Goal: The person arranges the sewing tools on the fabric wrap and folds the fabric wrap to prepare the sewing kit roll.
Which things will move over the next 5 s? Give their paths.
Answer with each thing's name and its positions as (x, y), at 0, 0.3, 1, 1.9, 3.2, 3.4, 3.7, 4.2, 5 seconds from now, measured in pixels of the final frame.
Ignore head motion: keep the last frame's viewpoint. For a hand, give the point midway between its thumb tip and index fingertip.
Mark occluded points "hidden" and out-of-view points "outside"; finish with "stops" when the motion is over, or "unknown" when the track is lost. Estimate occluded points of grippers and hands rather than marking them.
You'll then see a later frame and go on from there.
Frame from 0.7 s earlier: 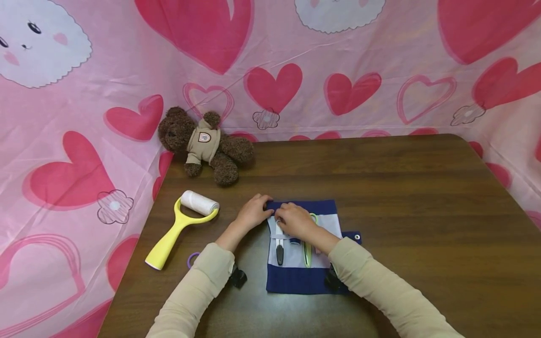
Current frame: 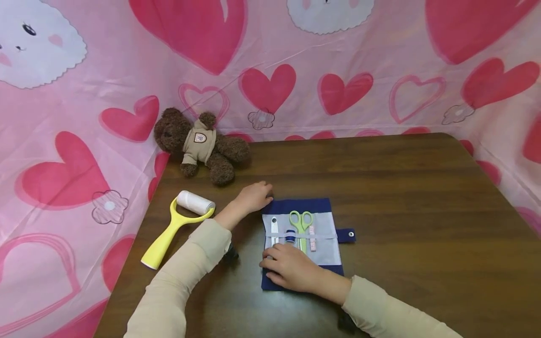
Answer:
navy fabric sewing kit wrap: (301, 243) (301, 243) (301, 243) (312, 234) (314, 221) (314, 222) (313, 222) (314, 216) (312, 215)
white thread snips with black cap: (275, 237) (275, 237) (275, 237) (293, 241) (316, 241) (316, 241) (316, 241) (314, 233) hidden
left hand: (273, 197) (281, 195) (266, 206) (264, 216) (280, 256) (280, 256) (280, 256) (279, 239) (278, 226)
right hand: (262, 274) (263, 287) (336, 291) (362, 243) (346, 191) (342, 207) (350, 251) (358, 241) (353, 225)

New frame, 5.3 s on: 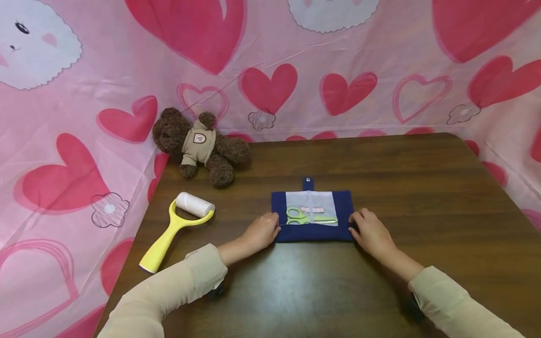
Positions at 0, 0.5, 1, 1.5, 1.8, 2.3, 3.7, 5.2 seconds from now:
left hand: (278, 229) (284, 238) (278, 235) (279, 211) (276, 207) (278, 202) (305, 186) unknown
right hand: (353, 228) (350, 239) (355, 233) (357, 210) (355, 203) (352, 200) (316, 213) unknown

